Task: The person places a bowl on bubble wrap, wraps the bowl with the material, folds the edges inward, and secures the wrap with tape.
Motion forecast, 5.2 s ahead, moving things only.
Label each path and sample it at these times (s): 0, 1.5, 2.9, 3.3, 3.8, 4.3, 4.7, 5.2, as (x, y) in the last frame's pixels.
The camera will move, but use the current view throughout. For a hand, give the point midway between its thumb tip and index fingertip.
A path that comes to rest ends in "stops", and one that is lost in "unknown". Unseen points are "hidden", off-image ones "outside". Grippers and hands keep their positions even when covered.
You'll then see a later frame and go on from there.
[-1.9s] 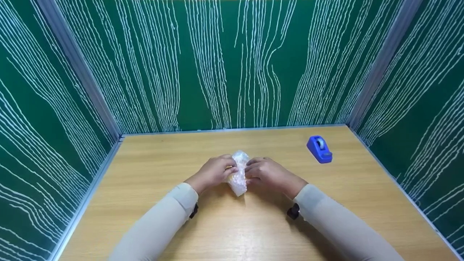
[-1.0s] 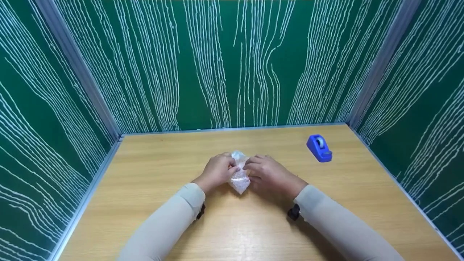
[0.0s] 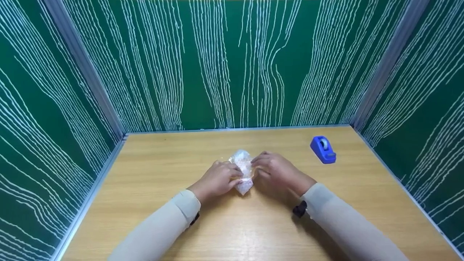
right hand: (263, 166) (342, 143) (342, 146) (342, 147) (343, 148) (343, 149) (349, 149) (348, 150)

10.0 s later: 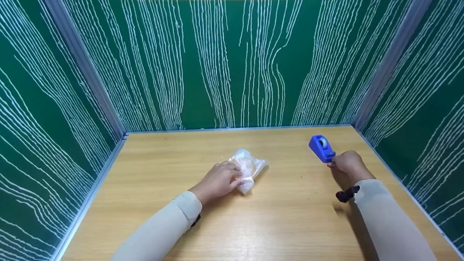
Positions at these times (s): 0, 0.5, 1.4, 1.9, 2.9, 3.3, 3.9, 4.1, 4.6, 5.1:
piece of clear tape: (331, 158) (329, 157) (255, 163) (248, 167) (249, 170) (248, 171) (250, 171) (251, 171) (251, 171) (252, 167)
right hand: (345, 159) (339, 155) (266, 166) (260, 169) (263, 171) (264, 170) (265, 171) (266, 170) (266, 169) (265, 166)

